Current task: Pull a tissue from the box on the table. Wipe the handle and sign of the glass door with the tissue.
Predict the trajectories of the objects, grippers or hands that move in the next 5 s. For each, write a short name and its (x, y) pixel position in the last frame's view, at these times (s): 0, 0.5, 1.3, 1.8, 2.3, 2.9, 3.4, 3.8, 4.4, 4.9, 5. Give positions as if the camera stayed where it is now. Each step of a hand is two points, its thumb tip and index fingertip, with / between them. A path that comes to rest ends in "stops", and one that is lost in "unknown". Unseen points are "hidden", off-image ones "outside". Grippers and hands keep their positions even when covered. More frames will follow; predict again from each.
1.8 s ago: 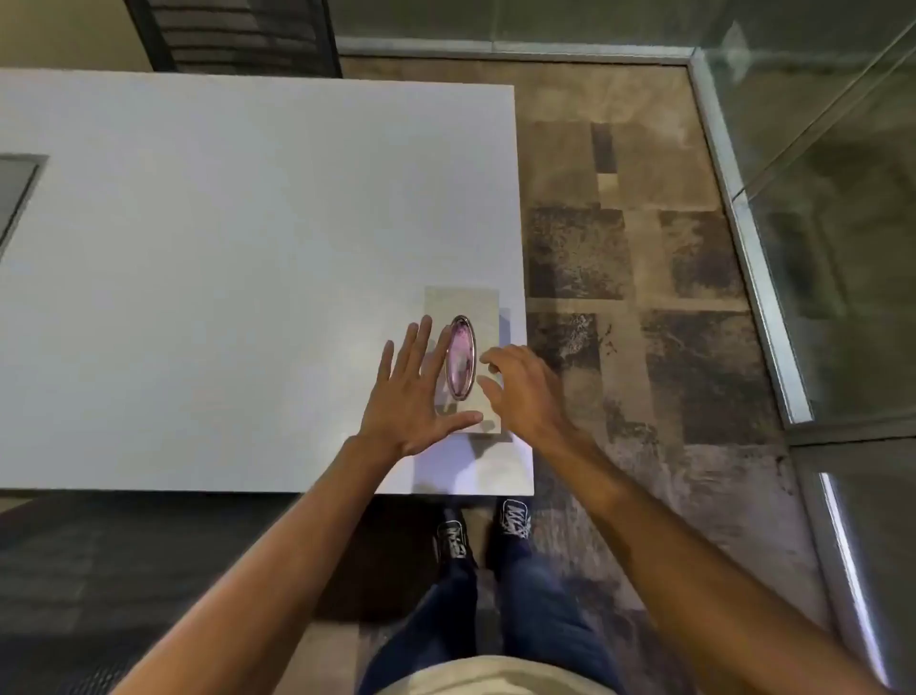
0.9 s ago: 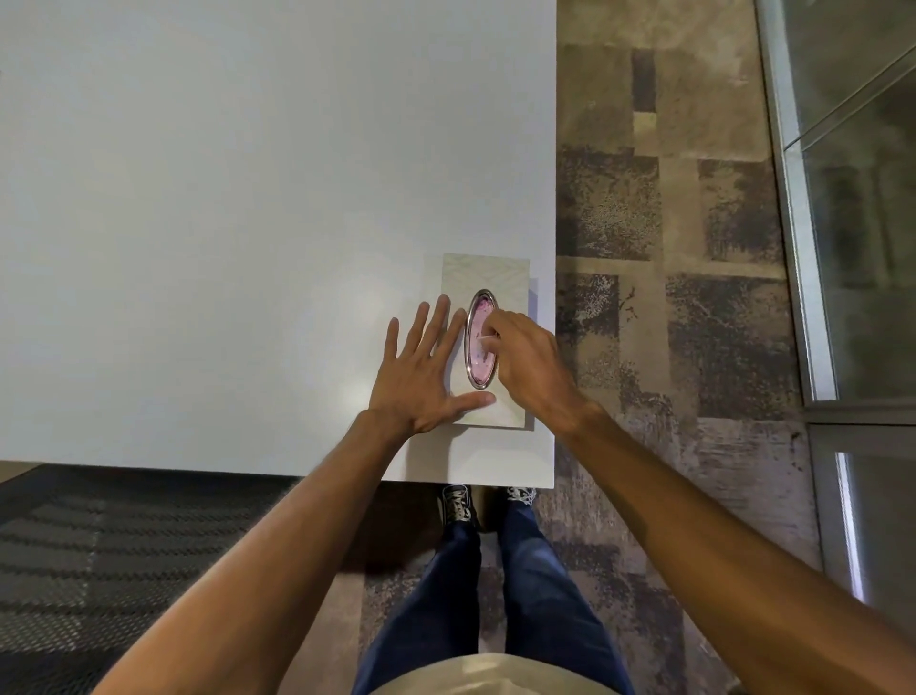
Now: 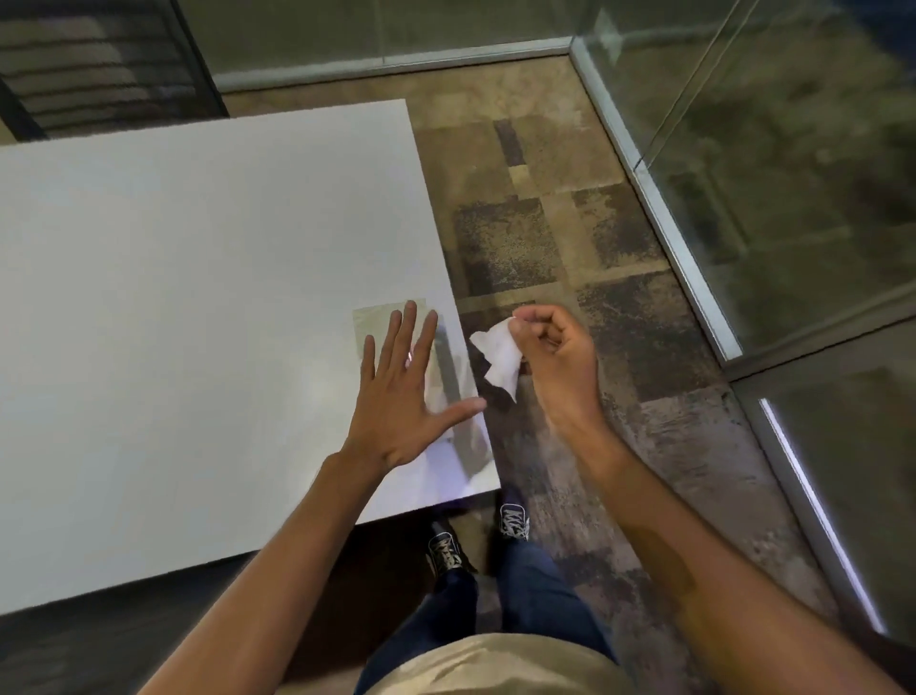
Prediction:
white paper tissue: (499, 354) (848, 376) outside outside outside outside outside outside outside outside outside
left hand: (478, 396)/(430, 308) (805, 397)/(769, 274) outside outside outside outside outside outside outside outside outside
right hand: (513, 323)/(517, 319) (828, 380)/(856, 357) outside outside outside outside outside outside outside outside outside

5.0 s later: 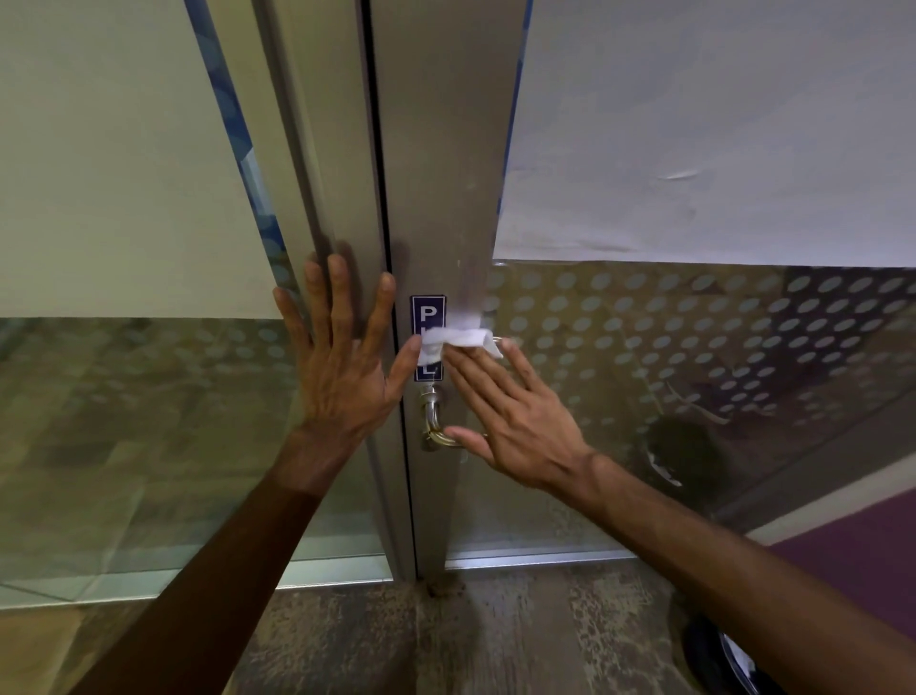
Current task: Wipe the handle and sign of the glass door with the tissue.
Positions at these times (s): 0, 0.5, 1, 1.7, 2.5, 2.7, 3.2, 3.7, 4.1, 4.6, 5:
white paper tissue: (458, 341) (457, 326) (452, 293) (455, 349) (459, 269) (454, 338) (451, 282) (457, 289) (461, 299) (450, 322) (465, 360)
right hand: (445, 422)/(453, 350) (446, 405)/(456, 339) (478, 356)/(457, 308) (452, 424)/(464, 354) (454, 350)/(468, 277) (453, 405)/(462, 344) (445, 360)/(458, 293) (455, 354)/(464, 299) (466, 360)/(467, 309) (486, 348)/(466, 326) (480, 384)/(474, 368)

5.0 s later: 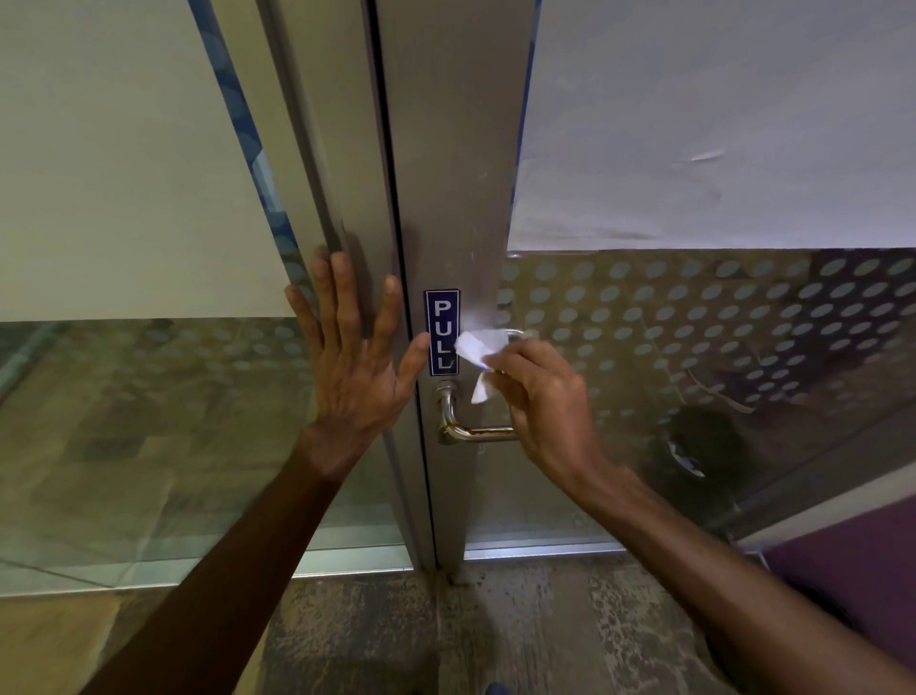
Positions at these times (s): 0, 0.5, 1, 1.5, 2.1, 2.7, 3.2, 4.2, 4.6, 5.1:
white paper tissue: (481, 353) (450, 402) (445, 397) (498, 421) (467, 417) (531, 410) (537, 414) (486, 418) (454, 406) (464, 415)
left hand: (425, 326)/(383, 272) (418, 352)/(374, 301) (423, 349)/(381, 297) (422, 350)/(381, 301) (420, 349)/(380, 301) (427, 345)/(391, 296) (421, 346)/(384, 297) (420, 343)/(383, 293) stops
right hand: (496, 377)/(491, 361) (438, 411)/(448, 413) (456, 433)/(448, 431) (498, 439)/(490, 433) (483, 441)/(463, 421) (543, 437)/(527, 419) (549, 409)/(551, 400) (510, 431)/(493, 412) (471, 431)/(455, 414) (491, 424)/(470, 411)

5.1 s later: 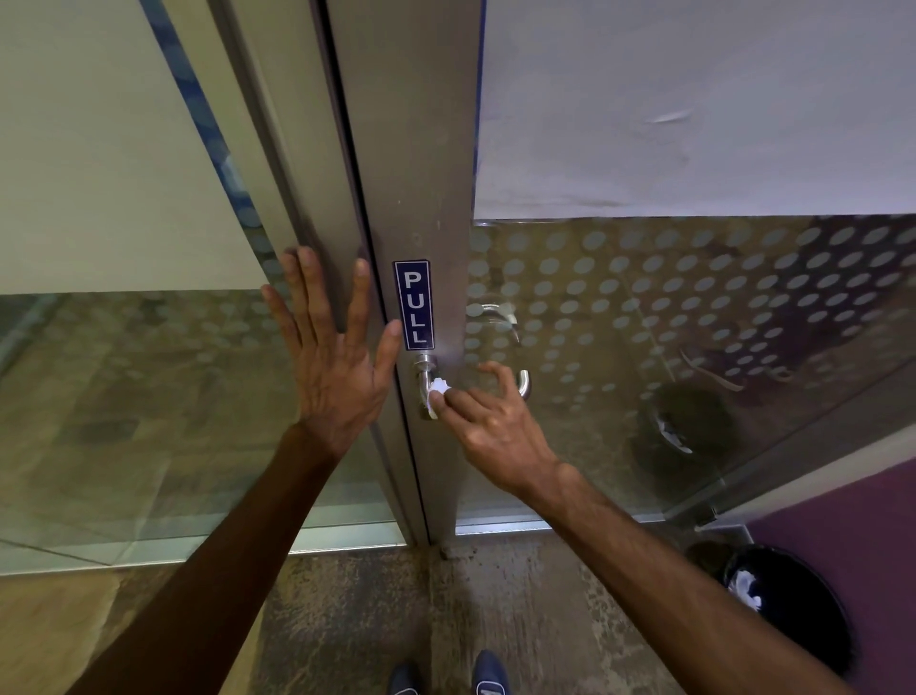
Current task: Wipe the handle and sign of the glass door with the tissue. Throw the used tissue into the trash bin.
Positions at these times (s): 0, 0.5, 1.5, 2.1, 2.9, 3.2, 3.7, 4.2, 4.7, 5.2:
white paper tissue: (439, 388) (501, 395) (511, 399) (428, 390) (450, 398) (485, 397) (556, 447) (626, 532) (785, 644) outside
left hand: (391, 313)/(348, 257) (397, 312)/(356, 257) (394, 315)/(355, 258) (395, 313)/(357, 253) (387, 306)/(344, 253) (391, 316)/(348, 260) (545, 469)/(532, 412) (621, 549)/(636, 555) (775, 641)/(775, 648) outside
right hand: (466, 397)/(446, 385) (500, 410)/(511, 380) (508, 409)/(516, 389) (445, 406)/(441, 395) (472, 407)/(459, 394) (510, 405)/(495, 400) (572, 449)/(571, 431) (647, 547)/(656, 550) (776, 661)/(815, 606) outside

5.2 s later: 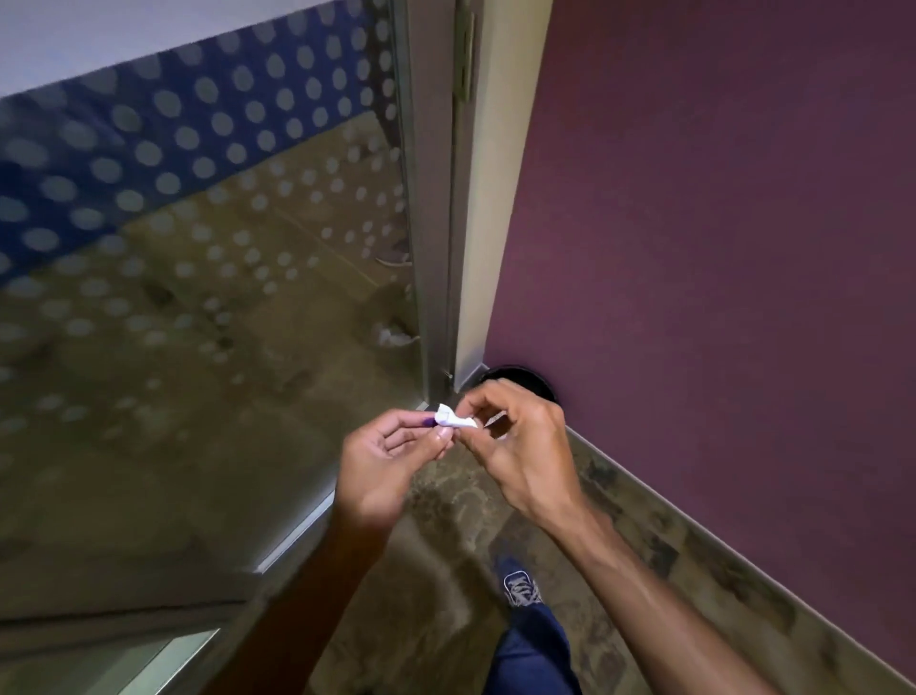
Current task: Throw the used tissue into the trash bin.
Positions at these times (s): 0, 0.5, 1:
white paper tissue: (454, 418) (542, 350) (524, 386)
left hand: (452, 440)/(440, 423) (524, 354)/(500, 342) (510, 385)/(495, 361)
right hand: (455, 426)/(462, 423) (543, 346)/(546, 350) (530, 388)/(530, 387)

